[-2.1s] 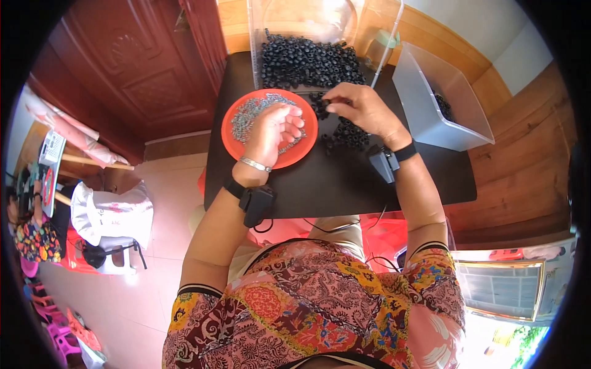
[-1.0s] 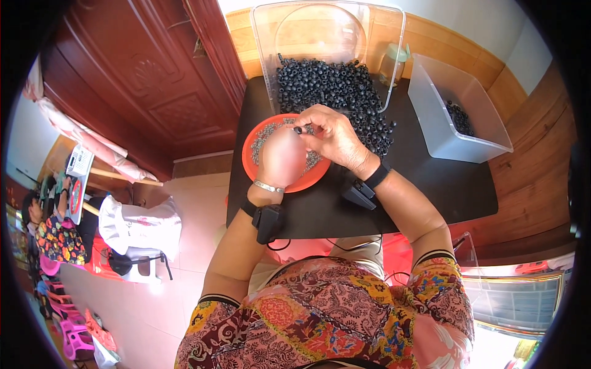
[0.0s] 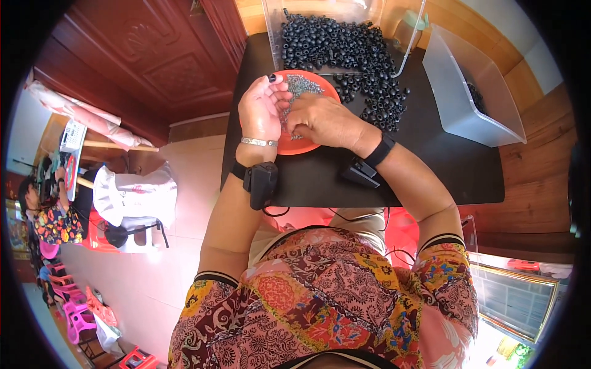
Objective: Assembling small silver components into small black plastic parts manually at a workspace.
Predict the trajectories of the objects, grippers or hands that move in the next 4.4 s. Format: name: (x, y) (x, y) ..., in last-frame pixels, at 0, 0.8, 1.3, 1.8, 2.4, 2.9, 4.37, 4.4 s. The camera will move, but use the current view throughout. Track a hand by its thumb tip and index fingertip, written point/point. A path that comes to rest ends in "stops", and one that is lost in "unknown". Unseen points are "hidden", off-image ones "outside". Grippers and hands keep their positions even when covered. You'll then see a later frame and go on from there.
small black plastic socket: (272, 77) (253, 84) (260, 148) (265, 148) (278, 143) (301, 147) (301, 156) (299, 155)
small silver metal component: hidden hidden hidden hidden (286, 104) (295, 141) hidden hidden
left hand: (270, 77)/(276, 79) (243, 85)/(260, 86) (249, 150)/(267, 150) (254, 148)/(271, 149) (269, 144)/(286, 147) (290, 145)/(308, 150) (290, 152)/(308, 154) (289, 153)/(307, 155)
right hand: (298, 131)/(296, 130) (297, 118)/(292, 114) (293, 120)/(293, 117) (307, 109)/(304, 106) (294, 109)/(291, 105) (302, 142)/(300, 136) (308, 161)/(308, 155) (306, 162)/(307, 157)

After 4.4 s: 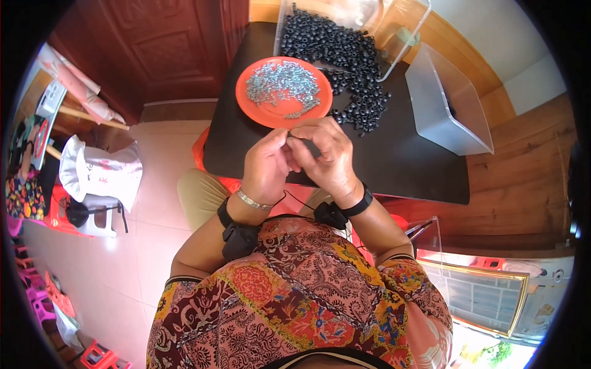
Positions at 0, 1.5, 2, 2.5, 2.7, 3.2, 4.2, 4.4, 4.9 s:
small black plastic socket: (288, 135) (299, 141) (299, 143) (298, 142) (297, 141) (300, 143) (296, 146) stops
small black plastic cap: hidden hidden hidden (311, 133) (310, 133) (303, 139) (301, 142) (299, 144) (300, 147)
left hand: (279, 131)/(296, 135) (289, 134)/(300, 148) (289, 137)/(301, 149) (288, 137)/(301, 149) (285, 136)/(300, 149) (288, 136)/(305, 146) (282, 139)/(302, 146) (281, 139)/(298, 151) (286, 143)/(299, 150)
right hand: (295, 141)/(299, 135) (343, 124)/(333, 124) (323, 129)/(317, 123) (322, 128)/(312, 122) (320, 130)/(311, 124) (308, 140)/(309, 133) (306, 145)/(303, 135) (298, 156)/(302, 138) (296, 158)/(305, 142)

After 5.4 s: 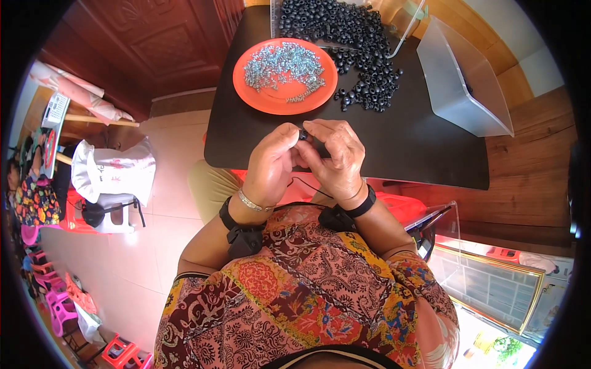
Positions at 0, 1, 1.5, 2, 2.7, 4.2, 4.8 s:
small black plastic socket: hidden hidden hidden (343, 88) (303, 128) (277, 121) (279, 121)
left hand: (291, 131)/(301, 139) (284, 127)/(300, 133) (286, 128)/(305, 132) (288, 128)/(304, 134) (293, 125)/(313, 124) (264, 120)/(285, 124) (267, 119)/(286, 125)
right hand: (300, 145)/(308, 127) (306, 133)/(306, 120) (438, 50)/(441, 41) (348, 92)/(347, 84) (306, 137)/(304, 121) (304, 88)/(301, 82) (299, 77)/(297, 73)

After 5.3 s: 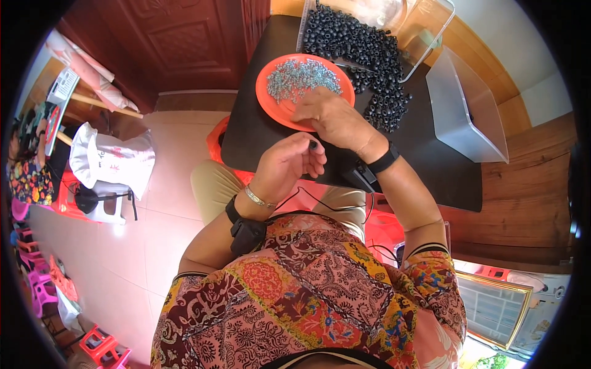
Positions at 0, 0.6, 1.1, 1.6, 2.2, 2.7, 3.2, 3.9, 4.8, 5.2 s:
small silver metal component: hidden hidden (312, 117) (317, 136) (319, 138) (318, 138) (317, 138) hidden (310, 145) (310, 146)
right hand: (314, 120)/(299, 116) (308, 114)/(308, 113) (318, 122)/(311, 116) (324, 139)/(322, 134) (328, 143)/(327, 137) (323, 146)/(322, 141) (325, 142)/(323, 138) (312, 149)/(311, 138) (395, 132)/(396, 127) (390, 133)/(391, 130)

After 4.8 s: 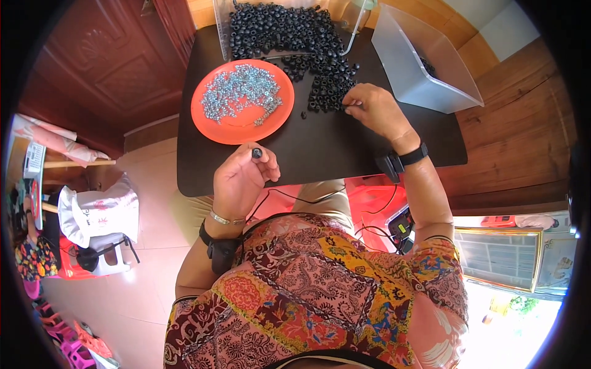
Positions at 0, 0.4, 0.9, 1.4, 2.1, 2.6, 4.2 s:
small black plastic socket: (257, 153) (257, 153) (269, 150) stops
small silver metal component: (257, 152) (257, 152) (269, 149) hidden hidden hidden hidden
small black plastic cap: (344, 107) (338, 108) (312, 111) (270, 141) (267, 147) (269, 150) hidden
left hand: (245, 151)/(260, 159) (245, 151)/(259, 159) (254, 148)/(270, 156) (253, 149)/(269, 152) (251, 146)/(268, 153) (254, 149)/(271, 156) (253, 147)/(274, 142)
right hand: (350, 108)/(349, 102) (345, 111)/(345, 107) (317, 111)/(309, 105) (278, 140)/(268, 133) (273, 159)/(270, 143) (272, 157)/(273, 146) (271, 155)/(264, 138)

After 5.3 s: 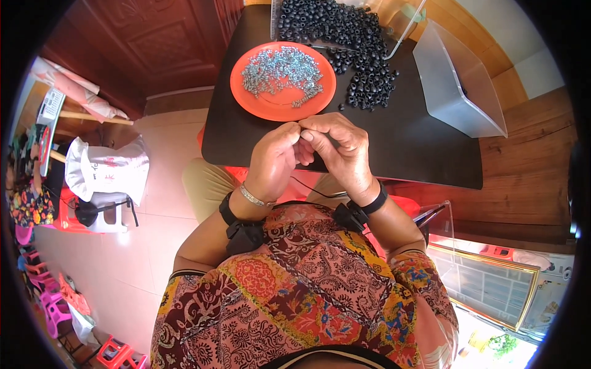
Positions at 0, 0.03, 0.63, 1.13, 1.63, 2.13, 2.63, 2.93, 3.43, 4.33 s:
right hand: (306, 136)/(304, 125) (306, 136)/(305, 124) (315, 131)/(309, 122) (310, 139)/(310, 125) (313, 131)/(310, 128) (311, 134)/(309, 128) (304, 147)/(311, 125) (310, 137)/(310, 128) (303, 150)/(310, 127) (309, 144)/(312, 127)

